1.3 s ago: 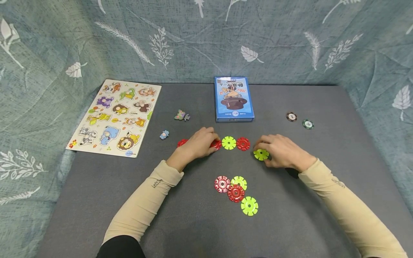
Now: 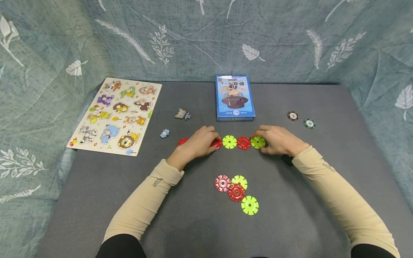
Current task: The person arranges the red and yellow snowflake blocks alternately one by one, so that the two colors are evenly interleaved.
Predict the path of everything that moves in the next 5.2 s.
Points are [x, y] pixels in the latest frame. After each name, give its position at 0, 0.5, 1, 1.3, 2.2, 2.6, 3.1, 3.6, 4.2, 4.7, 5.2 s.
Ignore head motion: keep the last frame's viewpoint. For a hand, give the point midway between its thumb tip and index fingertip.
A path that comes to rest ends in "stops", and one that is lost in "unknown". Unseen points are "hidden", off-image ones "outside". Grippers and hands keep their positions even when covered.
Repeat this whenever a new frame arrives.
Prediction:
red snowflake block: [223, 183] [223, 183] [223, 183] [223, 183] [220, 187] [218, 188] [217, 188] [233, 177] [260, 164] [267, 158] [271, 148]
right hand: [247, 143] [246, 144] [246, 148] [239, 158] [210, 186] [208, 188] [208, 186] [222, 177] [247, 164] [255, 158] [259, 150]

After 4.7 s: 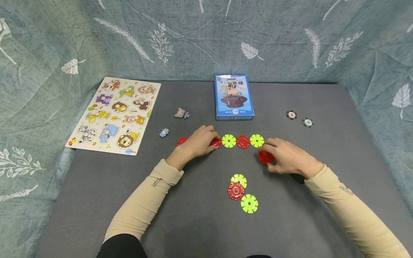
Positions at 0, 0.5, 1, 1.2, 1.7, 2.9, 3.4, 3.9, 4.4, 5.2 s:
red snowflake block: [267, 156] [271, 147] [273, 141] stops
yellow snowflake block: [249, 204] [249, 204] [249, 204] [249, 204] [249, 204] [248, 205] [248, 205] [248, 207] [268, 180] [288, 142]
right hand: [254, 157] [259, 148] [261, 141] [260, 141] [257, 142] [237, 204] [238, 204] [238, 203] [256, 178] [275, 143]

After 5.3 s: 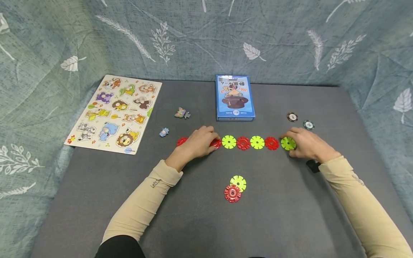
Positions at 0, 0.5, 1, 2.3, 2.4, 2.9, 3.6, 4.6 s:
red snowflake block: [232, 193] [232, 193] [232, 193] [232, 194] [231, 194] [235, 191] [279, 169] [301, 144]
right hand: [275, 144] [275, 145] [272, 144] [222, 195] [222, 195] [226, 191] [266, 170] [287, 146]

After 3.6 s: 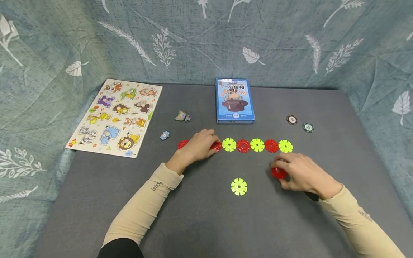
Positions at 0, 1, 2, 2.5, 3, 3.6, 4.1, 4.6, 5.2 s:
red snowflake block: [279, 171] [301, 146] stops
yellow snowflake block: [239, 187] [239, 187] [239, 187] [239, 187] [239, 187] [238, 188] [241, 187] [264, 178] [305, 165]
right hand: [267, 173] [287, 148] [285, 147] [242, 174] [228, 186] [228, 186] [230, 186] [252, 178] [291, 166]

